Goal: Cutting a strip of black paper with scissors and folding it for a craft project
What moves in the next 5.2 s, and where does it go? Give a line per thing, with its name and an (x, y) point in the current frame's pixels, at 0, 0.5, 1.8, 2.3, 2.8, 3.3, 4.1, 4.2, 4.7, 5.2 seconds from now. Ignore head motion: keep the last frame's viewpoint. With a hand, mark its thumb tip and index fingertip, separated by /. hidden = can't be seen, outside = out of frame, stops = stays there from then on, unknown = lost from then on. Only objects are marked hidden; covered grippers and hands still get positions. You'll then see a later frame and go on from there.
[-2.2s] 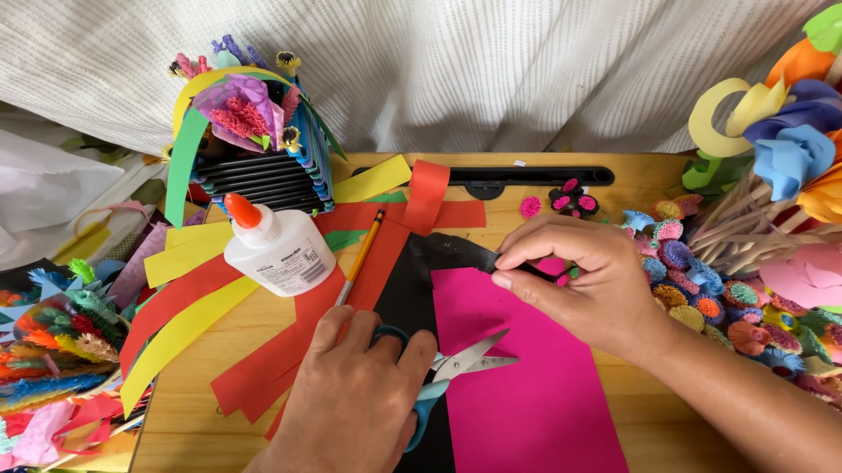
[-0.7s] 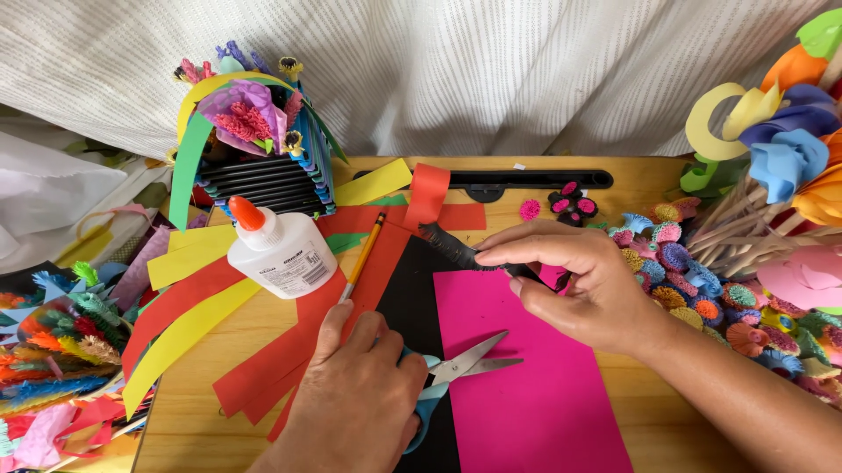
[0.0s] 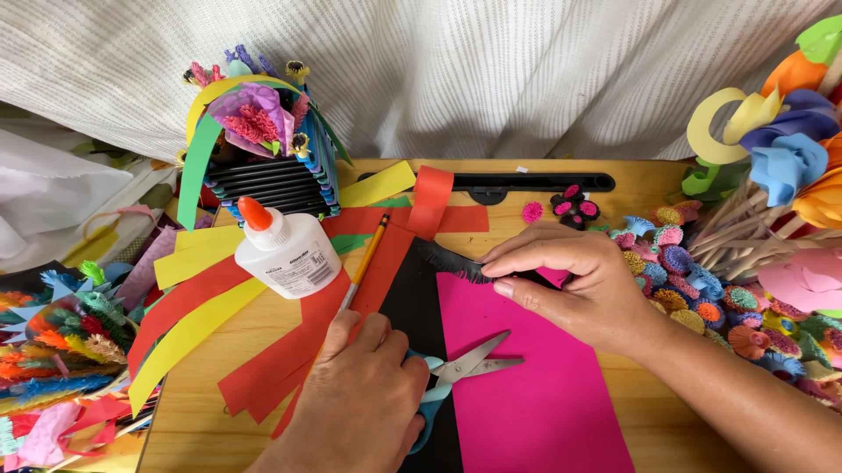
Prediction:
fringed black paper strip: (474, 271) (481, 291) (468, 314) (468, 315) (468, 316) (469, 316) (459, 316) (467, 316) (467, 313) (459, 319)
left hand: (418, 423)/(399, 386) (434, 326)/(430, 292) (444, 316)/(441, 314) (438, 311)/(442, 310) (440, 320)/(440, 319) (443, 318)/(444, 321) (429, 313)/(434, 311) stops
right hand: (496, 285)/(487, 274) (482, 303)/(472, 277) (453, 336)/(446, 287) (460, 323)/(449, 282) (454, 336)/(445, 285) (454, 339)/(444, 289) (467, 315)/(454, 281) (459, 332)/(451, 282) (461, 319)/(448, 284) (468, 317)/(453, 280)

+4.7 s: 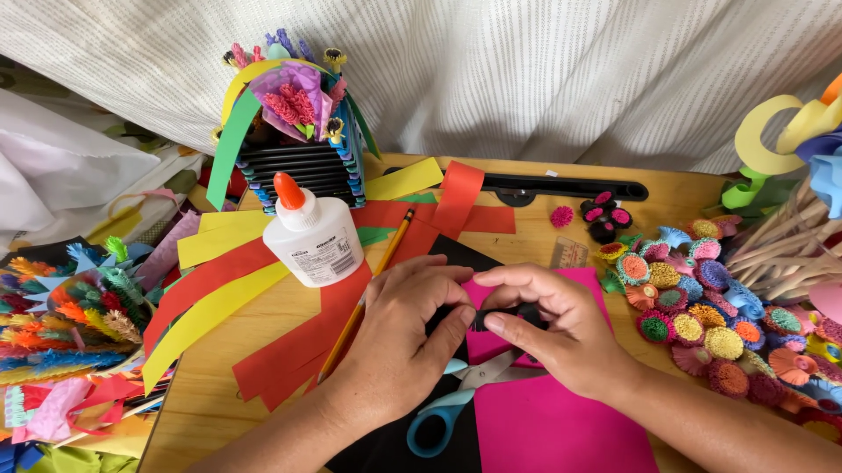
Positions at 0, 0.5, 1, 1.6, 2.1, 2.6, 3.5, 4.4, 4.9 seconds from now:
fringed black paper strip: (497, 313) (488, 318) (506, 322) (516, 297) (482, 321) (484, 315) stops
left hand: (467, 314)/(471, 312) (464, 314)/(466, 311) (471, 318)/(470, 320) (477, 328)/(465, 295) (475, 325)/(478, 321) (479, 351)/(479, 299) (494, 330)/(481, 312) (498, 339)/(483, 319) (496, 339)/(483, 318)
right hand: (489, 319)/(477, 282) (497, 317)/(483, 278) (485, 334)/(479, 279) (511, 301)/(496, 260) (491, 318)/(485, 320) (499, 307)/(491, 317) (500, 310)/(498, 317) (501, 305)/(499, 311) (503, 305)/(504, 312)

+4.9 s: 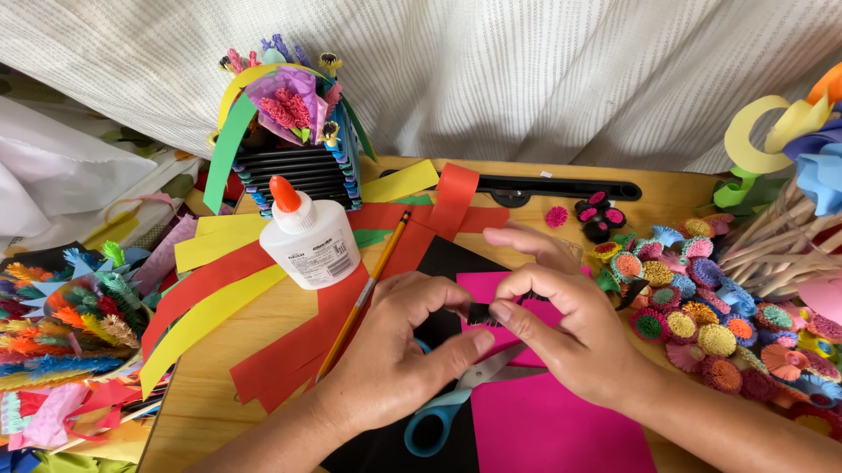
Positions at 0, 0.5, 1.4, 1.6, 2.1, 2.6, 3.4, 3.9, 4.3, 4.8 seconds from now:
fringed black paper strip: (483, 314) (484, 321) (484, 322) (500, 320) (486, 318) (485, 322) (491, 331) (487, 332) (484, 334) (488, 339)
left hand: (492, 338)/(479, 318) (487, 333)/(483, 321) (475, 322)/(475, 323) (477, 323)/(476, 327) (471, 321)/(473, 323) (484, 334)/(481, 325) (477, 322)/(477, 325) (461, 336)/(473, 320) (462, 333)/(473, 323) (483, 322)/(474, 327)
right hand: (499, 304)/(500, 312) (493, 313)/(495, 322) (492, 315)/(492, 324) (491, 327)/(495, 326) (498, 317)/(497, 323) (496, 317)/(497, 328) stops

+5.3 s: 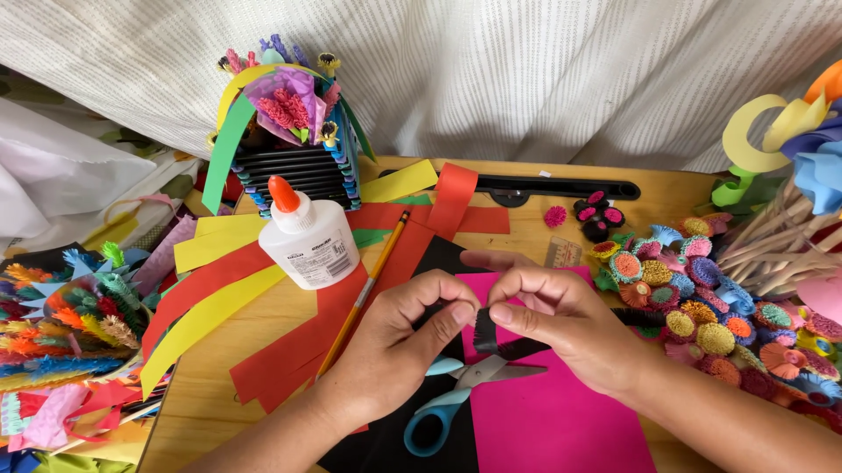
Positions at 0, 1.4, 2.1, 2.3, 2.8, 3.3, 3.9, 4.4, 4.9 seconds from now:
left hand: (472, 304)/(473, 321) (473, 314)/(467, 328) (473, 313)/(472, 323) (469, 309)/(470, 317) (473, 315)/(471, 325) (460, 323)/(470, 321) (475, 316)/(471, 325) stops

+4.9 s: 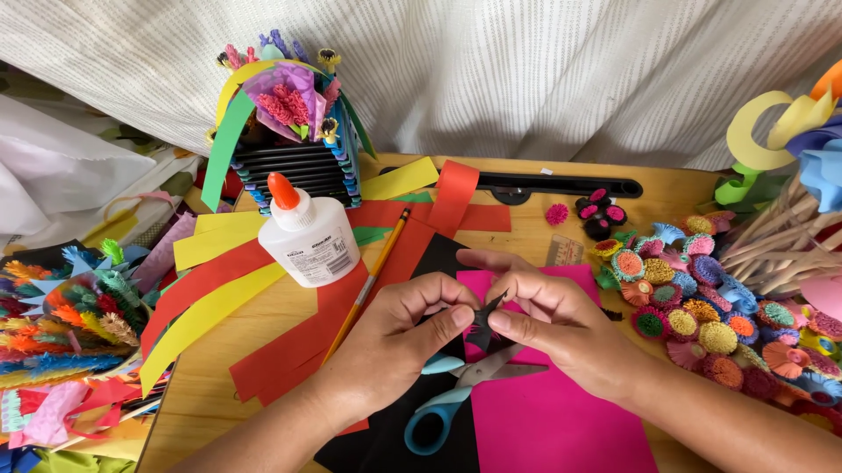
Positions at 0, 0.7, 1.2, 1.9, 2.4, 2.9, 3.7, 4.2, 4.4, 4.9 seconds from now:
left hand: (472, 309)/(472, 327) (474, 311)/(473, 325) (471, 304)/(470, 324) (481, 319)/(470, 314) (478, 315)/(475, 320) (471, 309)/(469, 328) (481, 325)/(473, 329) (473, 309)/(470, 323) (480, 321)/(471, 331) (473, 309)/(473, 326)
right hand: (495, 317)/(487, 322) (494, 320)/(503, 327) (499, 303)/(516, 315) (507, 291)/(514, 301) (492, 319)/(482, 316) (494, 318)/(511, 327) (488, 326)/(492, 327) (495, 311)/(501, 321) (496, 309)/(506, 318) (493, 323)/(504, 334)

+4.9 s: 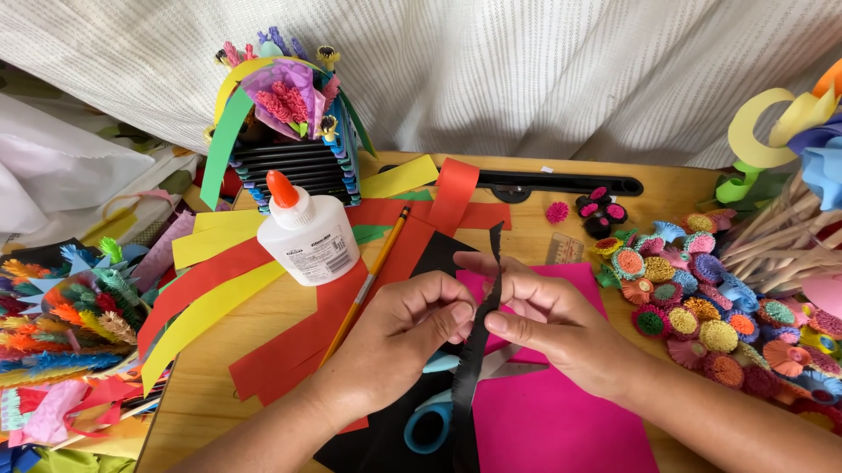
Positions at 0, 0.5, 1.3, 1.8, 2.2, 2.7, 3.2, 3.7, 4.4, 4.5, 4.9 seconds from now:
right hand: (492, 321)/(503, 332) (491, 315)/(496, 323) (487, 326)/(474, 319) (490, 317)/(487, 318) (486, 321)/(484, 316) (484, 323)/(501, 324) (491, 318)/(480, 309) (490, 320)/(479, 316) (492, 315)/(487, 315) (489, 321)/(479, 309) (491, 322)/(478, 315)

